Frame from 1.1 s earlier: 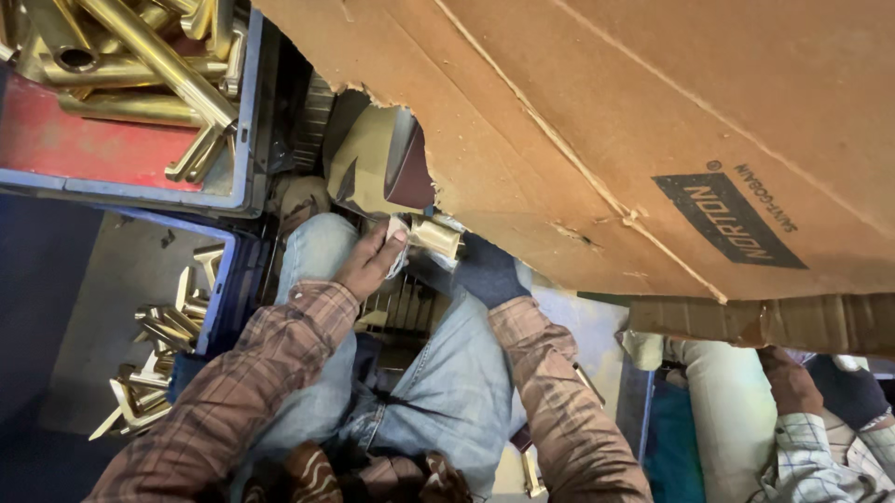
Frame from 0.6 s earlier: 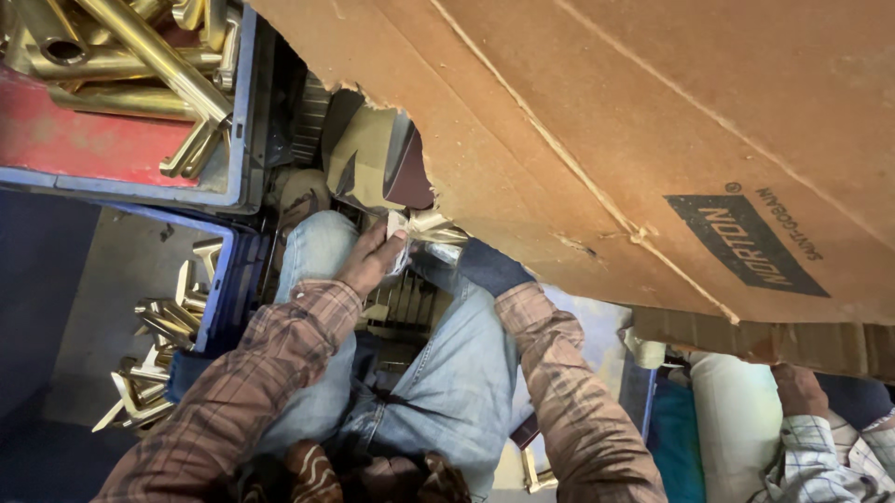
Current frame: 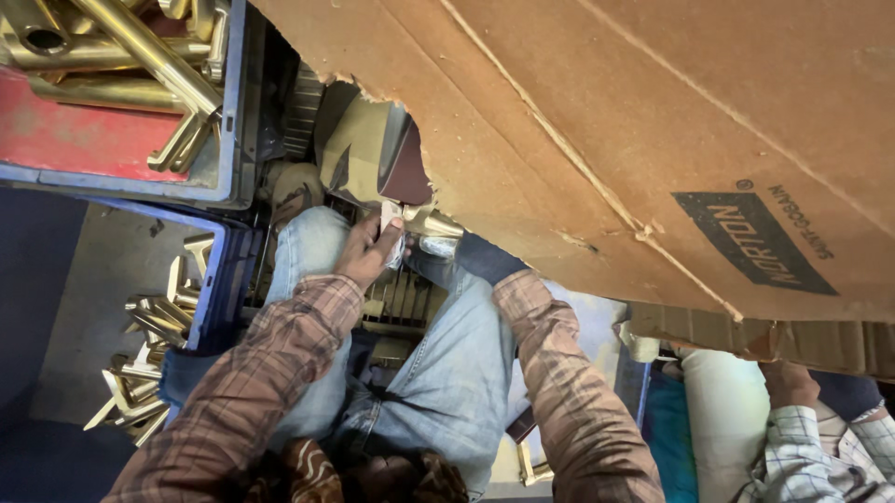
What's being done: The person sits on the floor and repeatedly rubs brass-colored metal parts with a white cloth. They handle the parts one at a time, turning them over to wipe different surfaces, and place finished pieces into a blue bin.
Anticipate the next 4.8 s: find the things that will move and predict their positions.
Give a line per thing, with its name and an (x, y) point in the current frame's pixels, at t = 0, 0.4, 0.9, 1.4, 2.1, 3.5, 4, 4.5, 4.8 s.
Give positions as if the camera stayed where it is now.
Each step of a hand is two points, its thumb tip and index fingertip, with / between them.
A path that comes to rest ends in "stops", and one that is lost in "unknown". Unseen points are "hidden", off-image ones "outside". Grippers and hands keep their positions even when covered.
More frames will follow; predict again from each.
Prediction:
brass faucet body: (435, 224) (430, 219) (426, 216) (420, 215) (418, 212) (481, 401) (451, 419) (447, 408) (430, 357)
white cloth rag: (393, 232) (391, 229) (389, 228) (389, 227) (384, 230) (375, 410) (389, 431) (381, 457) (341, 390)
left hand: (401, 223)/(408, 223) (397, 219)/(405, 219) (395, 211)/(405, 215) (394, 206)/(404, 212) (390, 207)/(403, 216) (373, 415)/(394, 382) (394, 433)/(415, 403) (389, 437)/(415, 427) (334, 379)/(360, 356)
right hand: (481, 214)/(486, 197) (486, 200)/(493, 183) (494, 189)/(505, 173) (494, 183)/(507, 168) (492, 172)/(505, 157) (420, 371)/(465, 336) (426, 358)/(480, 342) (489, 350)/(495, 324) (442, 368)/(473, 341)

